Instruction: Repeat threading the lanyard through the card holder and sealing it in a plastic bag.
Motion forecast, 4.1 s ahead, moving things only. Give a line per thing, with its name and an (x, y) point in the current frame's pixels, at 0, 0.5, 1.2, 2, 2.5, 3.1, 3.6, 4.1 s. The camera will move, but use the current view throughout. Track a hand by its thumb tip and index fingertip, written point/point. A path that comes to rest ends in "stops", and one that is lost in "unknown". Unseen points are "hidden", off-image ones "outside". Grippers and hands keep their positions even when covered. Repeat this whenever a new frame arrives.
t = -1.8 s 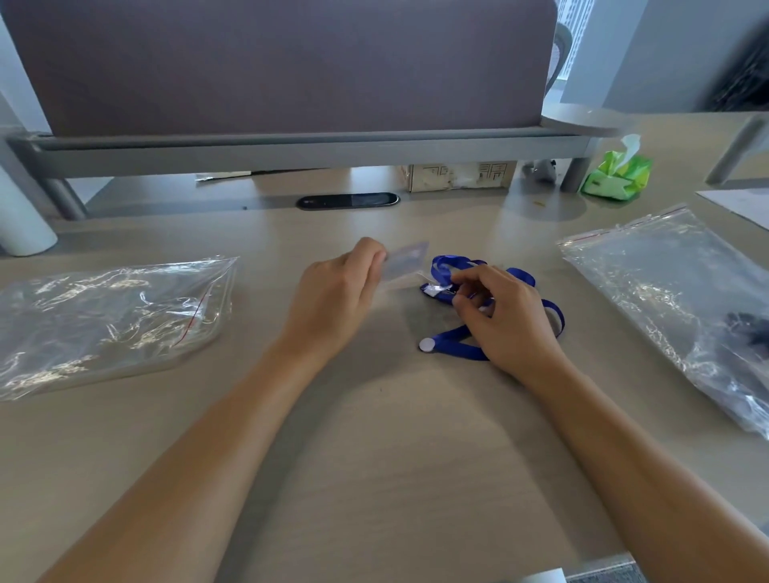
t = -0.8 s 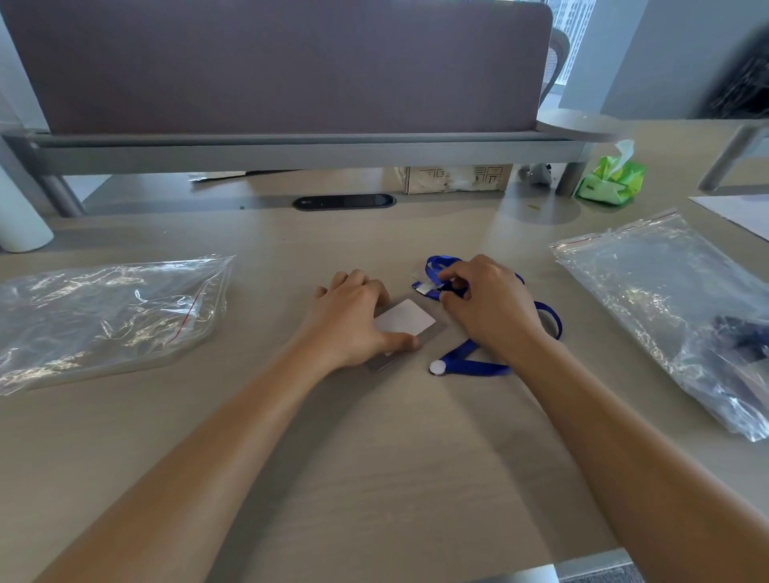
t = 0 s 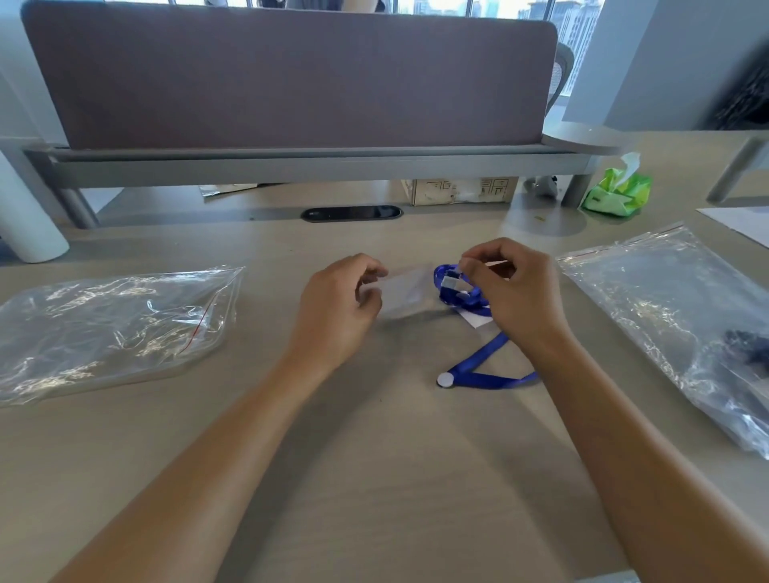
clear card holder with white card: (401, 292) (408, 294) (403, 292) (408, 300) (408, 287) (337, 188) (301, 352) (299, 292)
blue lanyard: (458, 290) (440, 312) (426, 332) (422, 334) (417, 324) (350, 276) (347, 322) (306, 283)
left hand: (372, 290)/(382, 272) (386, 285)/(402, 276) (381, 274)/(385, 267) (401, 295)/(401, 274) (387, 280)/(385, 272) (305, 186)/(310, 184) (272, 316)/(269, 316) (266, 269)/(257, 282)
right hand: (470, 262)/(466, 261) (433, 239)/(441, 224) (413, 268)/(405, 268) (411, 280)/(404, 275) (424, 259)/(436, 246) (365, 277)/(346, 305) (313, 253)/(316, 257) (317, 255)/(302, 257)

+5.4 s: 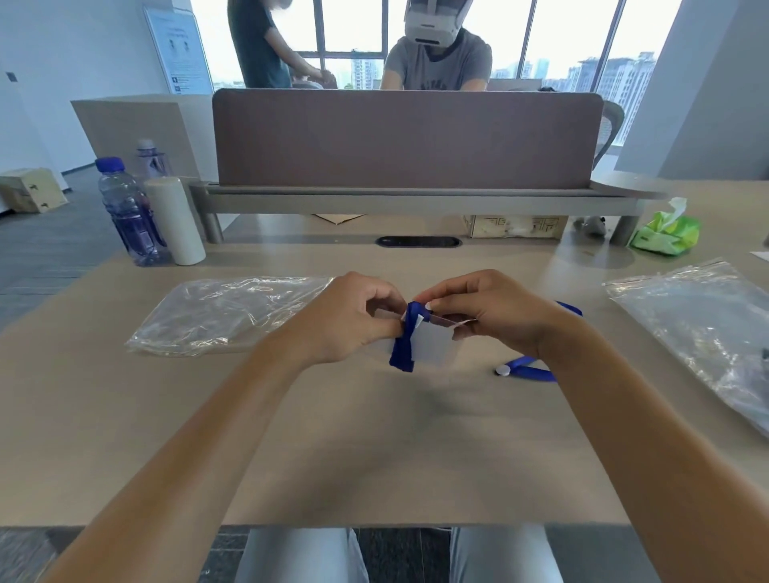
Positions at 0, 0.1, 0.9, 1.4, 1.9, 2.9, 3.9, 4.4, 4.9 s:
clear card holder with white card: (425, 341) (426, 343) (423, 318) (419, 322) (417, 317) (387, 329) (359, 296) (370, 301) (362, 302)
blue lanyard: (406, 338) (407, 340) (412, 316) (408, 319) (409, 311) (378, 323) (354, 292) (357, 288) (354, 297)
clear zip bag: (231, 315) (231, 315) (231, 315) (231, 315) (231, 315) (231, 315) (231, 315) (242, 312) (255, 305)
left hand: (406, 324)/(408, 321) (409, 326)/(409, 321) (406, 302)/(403, 301) (400, 304)/(398, 308) (401, 294)/(400, 299) (367, 317)/(366, 310) (321, 304)/(298, 298) (308, 294)/(310, 298) (320, 295)/(321, 303)
right hand: (435, 304)/(417, 305) (439, 308)/(420, 309) (437, 275)/(431, 262) (442, 282)/(437, 277) (435, 298)/(431, 283) (391, 319)/(380, 308) (363, 282)/(361, 284) (372, 281)/(368, 279) (374, 289)/(375, 293)

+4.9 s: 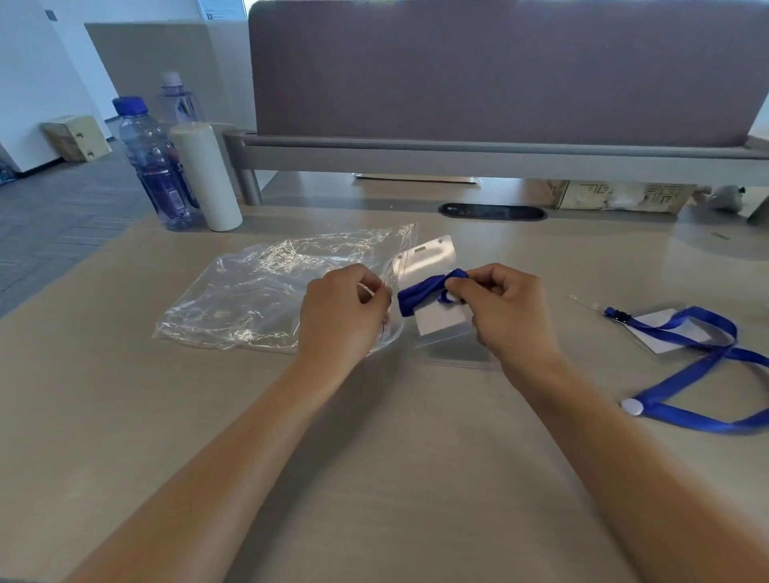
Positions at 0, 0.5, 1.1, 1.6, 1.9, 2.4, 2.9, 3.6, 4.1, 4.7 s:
clear card holder with white card: (437, 298) (432, 296) (409, 326) (411, 334) (453, 359) (463, 360) (490, 374) (630, 414) (751, 442) (659, 408)
blue lanyard: (428, 291) (433, 293) (414, 315) (416, 323) (459, 339) (451, 346) (482, 366) (598, 401) (705, 427) (620, 394)
clear zip bag: (300, 288) (332, 293) (313, 303) (297, 322) (346, 366) (388, 389) (472, 392) (732, 289) outside outside
left hand: (384, 286)/(385, 296) (412, 297)/(414, 306) (394, 292)/(402, 296) (399, 320)/(411, 330) (440, 321)/(452, 325) (452, 277)/(460, 279) (456, 233)/(473, 226) (513, 66)/(535, 34) (575, 197)/(599, 190) (578, 102)/(596, 95)
right hand: (455, 281)/(455, 286) (444, 298)/(449, 298) (439, 312)/(439, 343) (428, 343)/(434, 366) (505, 350)/(503, 367) (506, 386)/(522, 396) (610, 346)/(598, 351) outside outside outside

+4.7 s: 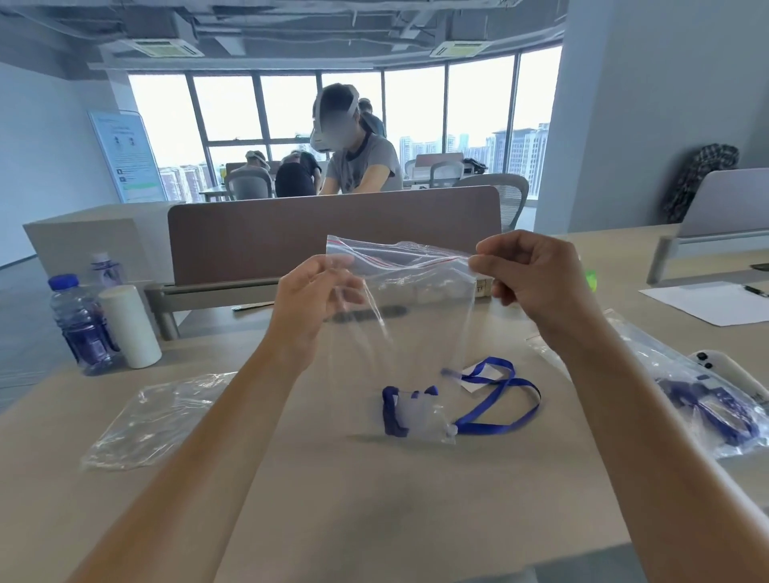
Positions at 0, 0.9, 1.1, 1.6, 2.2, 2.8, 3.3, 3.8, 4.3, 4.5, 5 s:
clear card holder with white card: (411, 412) (403, 411) (400, 409) (404, 412) (401, 417) (398, 421) (401, 427) (401, 417) (411, 418) (428, 412) (435, 393)
blue lanyard: (393, 410) (393, 399) (393, 395) (399, 400) (392, 407) (387, 412) (389, 419) (392, 407) (403, 412) (423, 408) (430, 389)
clear zip bag: (402, 337) (406, 338) (407, 335) (403, 340) (400, 347) (396, 351) (396, 360) (399, 350) (405, 349) (413, 342) (419, 329)
left hand: (345, 275)/(354, 270) (384, 240)/(393, 248) (385, 231)/(388, 237) (385, 240)/(389, 244) (392, 254)/(394, 257) (389, 258)/(393, 264) (393, 263)/(398, 268) (391, 259)/(396, 267) (390, 256)/(393, 262) (378, 246)/(381, 248) (371, 238)/(374, 240)
right hand: (471, 262)/(479, 256) (434, 246)/(440, 237) (432, 245)/(434, 249) (415, 251)/(418, 254) (413, 262)/(413, 265) (411, 269)/(415, 272) (414, 279)/(418, 283) (451, 290)/(454, 296) (478, 301)/(482, 305) (498, 287)/(499, 294) (500, 271)/(508, 283)

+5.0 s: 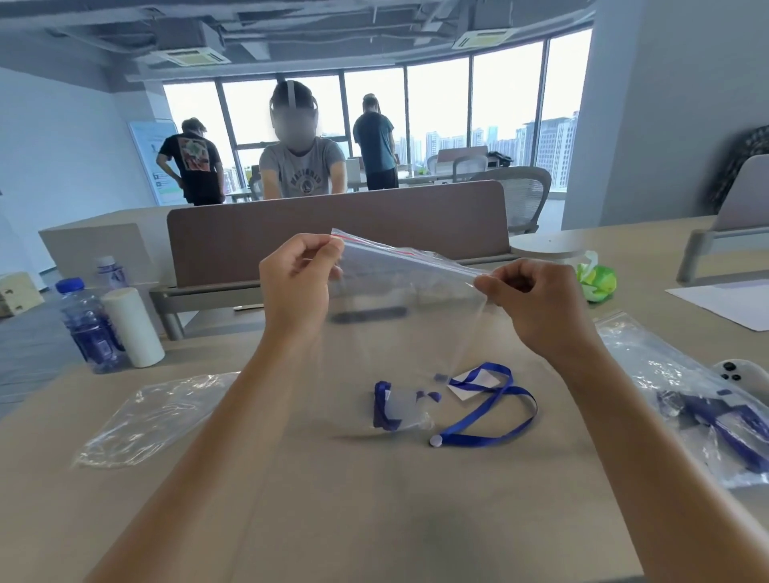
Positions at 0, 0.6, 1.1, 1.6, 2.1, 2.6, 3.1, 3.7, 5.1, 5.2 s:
clear card holder with white card: (400, 408) (434, 451) (588, 465) outside (702, 453) (726, 443) stops
blue lanyard: (383, 406) (410, 469) (587, 484) outside (718, 439) stops
clear zip bag: (396, 337) (430, 346) (556, 355) (717, 349) (631, 387) (671, 395) stops
blue lanyard: (490, 404) (490, 404) (490, 404) (490, 404) (490, 404) (490, 404) (476, 414) stops
left hand: (335, 242)/(339, 244) (348, 235)/(352, 235) (504, 239)/(505, 240) (641, 237)/(641, 240) (546, 301)/(547, 303) (473, 334)/(467, 327) (460, 401)/(458, 386) (465, 402)/(456, 381) (428, 374)/(434, 377) (425, 376)/(432, 378)
right hand: (477, 275)/(486, 289) (539, 269)/(538, 279) (744, 269)/(746, 280) outside (667, 276)/(662, 273) (553, 311)/(557, 300) (489, 391)/(484, 394) (492, 398)/(484, 395) (489, 394)/(479, 383) (485, 396)/(477, 385)

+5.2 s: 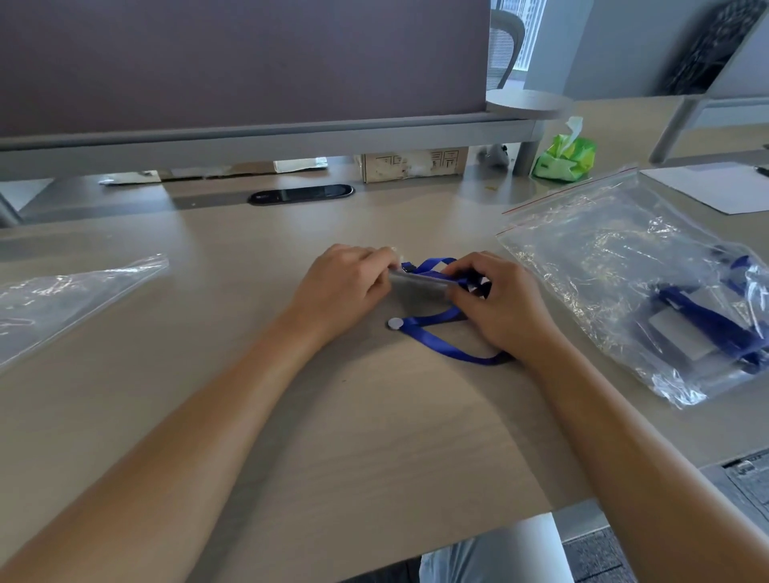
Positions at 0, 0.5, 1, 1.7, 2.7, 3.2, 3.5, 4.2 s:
blue lanyard: (447, 315) (448, 320) (463, 284) (462, 286) (429, 286) (429, 292) stops
clear card holder with white card: (422, 280) (415, 273) (388, 266) (390, 262) (396, 272) (398, 287) stops
left hand: (378, 267)/(387, 269) (376, 274)/(382, 272) (356, 260)/(359, 260) (352, 248)/(354, 248) (378, 258)/(380, 257) (403, 271)/(399, 252) (398, 269)/(395, 261) (402, 269)/(400, 259)
right hand: (454, 290)/(445, 276) (439, 294)/(446, 261) (390, 323)/(399, 323) (458, 229)/(456, 234) (412, 253)/(411, 244) (409, 268)/(411, 255) (408, 267)/(405, 258) (410, 255)/(410, 251)

